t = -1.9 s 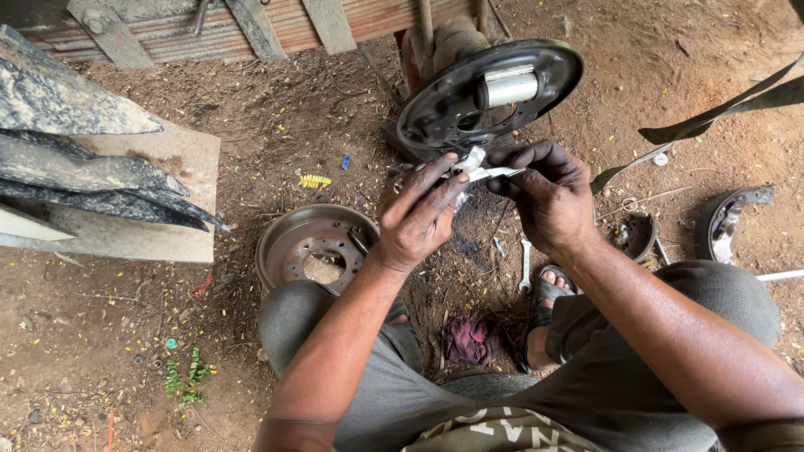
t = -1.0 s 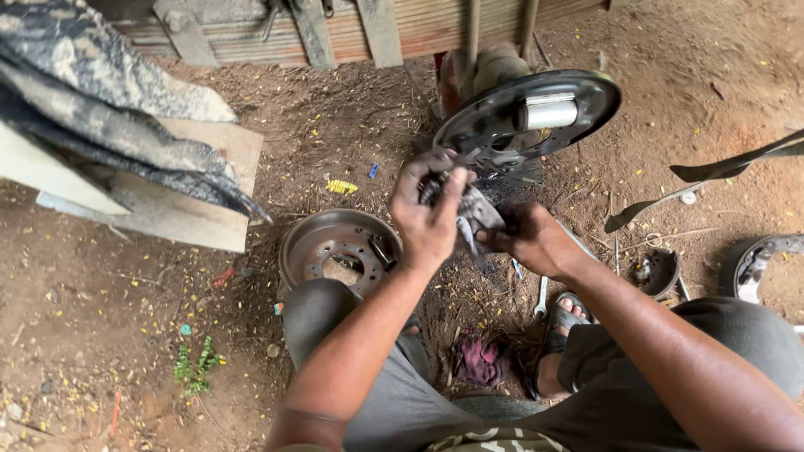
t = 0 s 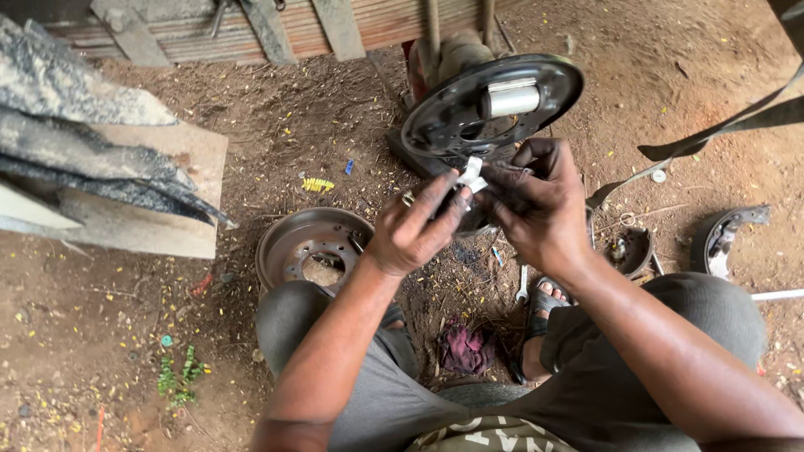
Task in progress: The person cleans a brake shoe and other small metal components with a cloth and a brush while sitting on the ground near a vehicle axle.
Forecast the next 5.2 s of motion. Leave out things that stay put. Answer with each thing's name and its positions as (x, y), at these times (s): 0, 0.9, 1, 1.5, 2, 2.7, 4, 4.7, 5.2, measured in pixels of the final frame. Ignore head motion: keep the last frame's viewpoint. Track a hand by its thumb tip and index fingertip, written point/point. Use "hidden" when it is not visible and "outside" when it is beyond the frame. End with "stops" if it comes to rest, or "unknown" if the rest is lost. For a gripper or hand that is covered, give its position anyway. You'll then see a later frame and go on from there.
grey striped cloth: (505, 186) (505, 190) (508, 186) (529, 201) (520, 225) (515, 203) (524, 203) (537, 170) (560, 180)
dark metal brake spring: (279, 5) (279, 5) (279, 5) (279, 5) (279, 5) (279, 5) hidden (308, 70) (434, 170)
left hand: (453, 201)/(466, 191) (455, 204)/(470, 196) (454, 204)/(468, 195) (449, 203)/(463, 193) (449, 201)/(455, 197) (385, 17)/(382, 5) (306, 18)/(285, 4) (306, 70)/(299, 72) (418, 175)/(414, 183)
right hand: (487, 195)/(492, 170) (487, 193)/(490, 170) (487, 189)/(498, 165) (485, 196)/(501, 166) (518, 177)/(522, 166) (498, 198)/(510, 184) (517, 202)/(520, 184) (578, 133)/(596, 114) (587, 151)/(552, 147)

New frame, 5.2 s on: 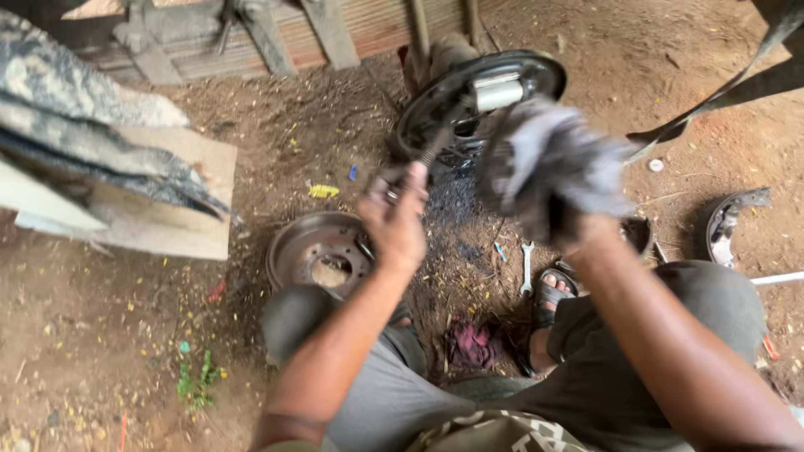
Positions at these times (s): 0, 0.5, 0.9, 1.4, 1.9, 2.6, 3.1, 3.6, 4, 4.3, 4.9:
grey striped cloth: (550, 166) (510, 187) (508, 193) (519, 204) (494, 214) (492, 203) (484, 203) (482, 251) (475, 214) (482, 272) (485, 204)
dark metal brake spring: (425, 157) (461, 202) (457, 210) (477, 227) hidden hidden hidden (427, 201) (442, 189) stops
left hand: (415, 168)/(412, 176) (468, 200)/(469, 206) (468, 207)/(470, 215) (463, 216)/(466, 238) (467, 215)/(463, 225) (461, 207)/(463, 218) (440, 182)/(440, 173) (427, 192)/(430, 192) (430, 183)/(432, 180) (445, 216)/(447, 213) (423, 185)/(425, 179)
right hand: (573, 136)/(542, 135) (497, 188)/(487, 188) (529, 181)/(489, 182) (522, 188)/(509, 169) (502, 210)/(510, 182) (498, 208)/(487, 183) (492, 232)/(482, 227) (493, 247)/(474, 226) (475, 231)/(466, 220) (485, 225)/(478, 223) (486, 222)/(473, 213)

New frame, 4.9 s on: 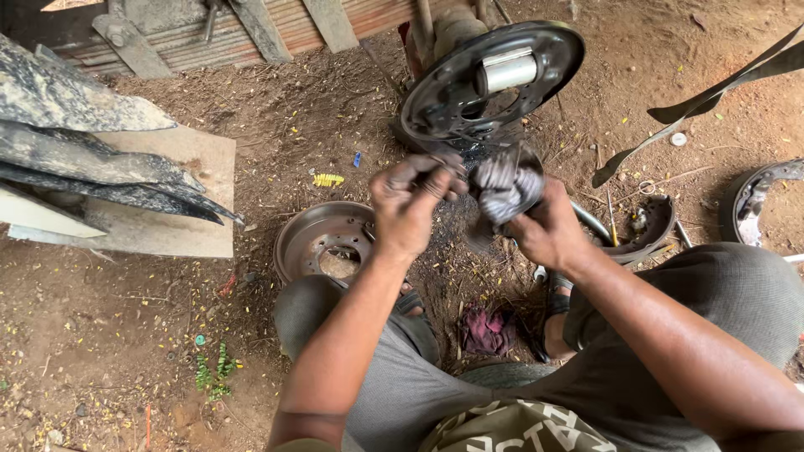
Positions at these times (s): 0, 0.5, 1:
grey striped cloth: (506, 188) (537, 165) (506, 192)
dark metal brake spring: (457, 176) (477, 179) (465, 182)
left hand: (441, 170)/(442, 164) (467, 182)/(464, 174) (476, 192)/(471, 184)
right hand: (507, 208)/(494, 198) (541, 193)/(530, 167) (507, 223)/(490, 207)

